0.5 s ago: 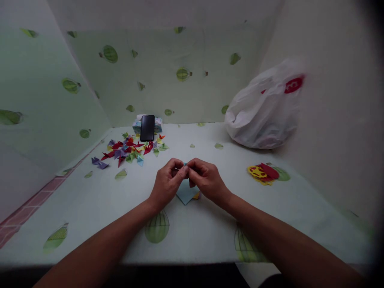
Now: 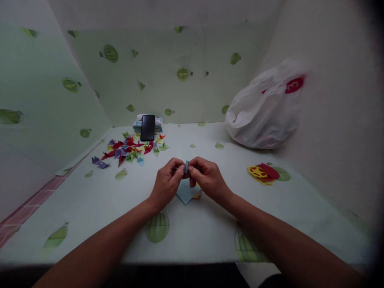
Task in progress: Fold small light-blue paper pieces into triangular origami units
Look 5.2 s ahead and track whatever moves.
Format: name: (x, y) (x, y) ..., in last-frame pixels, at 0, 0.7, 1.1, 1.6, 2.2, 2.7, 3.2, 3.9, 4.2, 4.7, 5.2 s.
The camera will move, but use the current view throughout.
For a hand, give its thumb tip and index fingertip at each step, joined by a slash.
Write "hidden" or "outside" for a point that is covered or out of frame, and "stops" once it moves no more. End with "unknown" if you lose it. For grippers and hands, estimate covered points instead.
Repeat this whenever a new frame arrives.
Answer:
left hand: (186, 166)/(186, 171) (186, 165)/(184, 170) (185, 165)/(185, 170) (184, 166)/(185, 170) (186, 168)/(183, 172) (184, 165)/(184, 171) (187, 168)/(187, 162) (185, 168)/(189, 170) (184, 168)/(188, 169) (184, 166)/(185, 166) (183, 164)/(182, 159)

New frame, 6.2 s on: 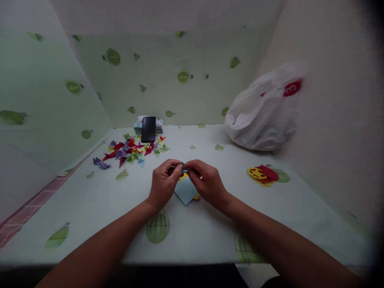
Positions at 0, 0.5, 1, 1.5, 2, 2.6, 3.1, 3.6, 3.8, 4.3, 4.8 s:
right hand: (190, 170)/(183, 172) (188, 173)/(180, 171) (186, 175)/(178, 176) (185, 173)/(183, 177) (190, 163)/(190, 167) (186, 167)/(189, 171) stops

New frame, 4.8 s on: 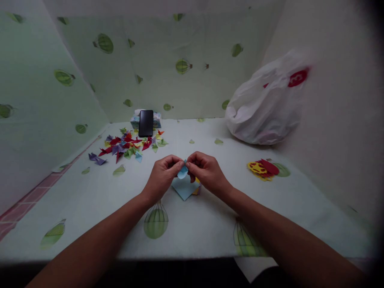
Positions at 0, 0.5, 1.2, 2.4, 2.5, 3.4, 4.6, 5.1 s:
small folded light-blue origami paper: (183, 170) (184, 172) (182, 167) (183, 166) (184, 166) (184, 161) (186, 158) (183, 163)
left hand: (186, 162)/(184, 167) (187, 165)/(186, 169) (185, 161)/(181, 164) (183, 164)/(183, 166) (183, 164)/(182, 166) (181, 161)/(176, 165) (180, 156)/(178, 157) (183, 158)/(184, 161)
right hand: (185, 164)/(189, 168) (185, 163)/(189, 167) (185, 162)/(189, 164) (185, 168)/(188, 169) (184, 167)/(188, 169) (186, 160)/(190, 157) (188, 158)/(192, 161) (183, 161)/(189, 164)

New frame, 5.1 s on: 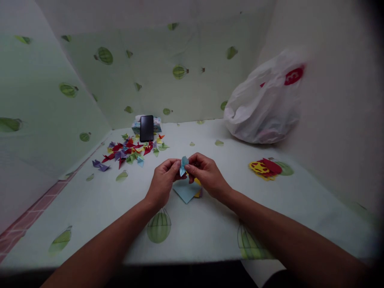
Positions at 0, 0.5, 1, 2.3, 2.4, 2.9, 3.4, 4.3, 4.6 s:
left hand: (183, 161)/(184, 164) (187, 165)/(188, 167) (189, 170)/(188, 166) (188, 166)/(185, 170) (188, 167)/(185, 170) (188, 166)/(188, 168) (187, 167)/(185, 168) (184, 164)/(182, 166) (185, 164)/(184, 166)
right hand: (183, 164)/(189, 167) (187, 166)/(190, 168) (191, 168)/(191, 170) (191, 168)/(188, 170) (191, 167)/(187, 168) (190, 165)/(189, 167) (189, 161)/(188, 165) (185, 164)/(190, 166) (185, 168)/(189, 170)

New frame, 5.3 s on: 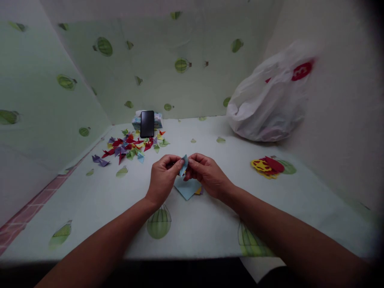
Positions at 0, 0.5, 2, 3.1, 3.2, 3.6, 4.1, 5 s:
left hand: (185, 161)/(183, 163) (184, 160)/(183, 163) (187, 163)/(184, 166) (188, 163)/(186, 167) (188, 162)/(187, 167) (187, 162)/(187, 167) (188, 165)/(188, 169) (186, 167)/(187, 172)
right hand: (187, 160)/(189, 165) (188, 158)/(189, 165) (187, 161)/(190, 163) (187, 161)/(188, 164) (187, 160)/(188, 164) (187, 160)/(189, 164) (187, 164)/(190, 165) (194, 167)/(192, 167)

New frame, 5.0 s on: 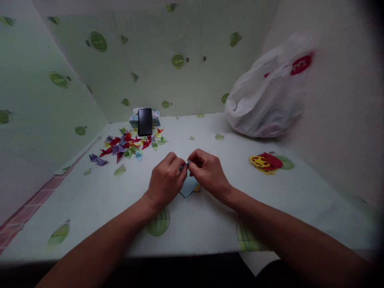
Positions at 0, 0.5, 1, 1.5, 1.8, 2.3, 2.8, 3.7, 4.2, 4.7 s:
small folded light-blue origami paper: (187, 165) (186, 163) (185, 168) (184, 167) (184, 167) (183, 169) (182, 170) (182, 172) (183, 167) (183, 167)
left hand: (184, 165)/(185, 169) (184, 164)/(185, 168) (188, 161)/(186, 166) (188, 161)/(186, 165) (185, 158)/(184, 166) (184, 160)/(182, 160) (184, 161)/(182, 162) stops
right hand: (192, 165)/(190, 165) (193, 160)/(193, 156) (185, 160)/(188, 161) (184, 159)/(187, 160) (184, 158)/(186, 162) (182, 161)/(186, 166) (181, 163)/(186, 168) (181, 165)/(187, 170) (183, 161)/(188, 166) (184, 161)/(188, 165)

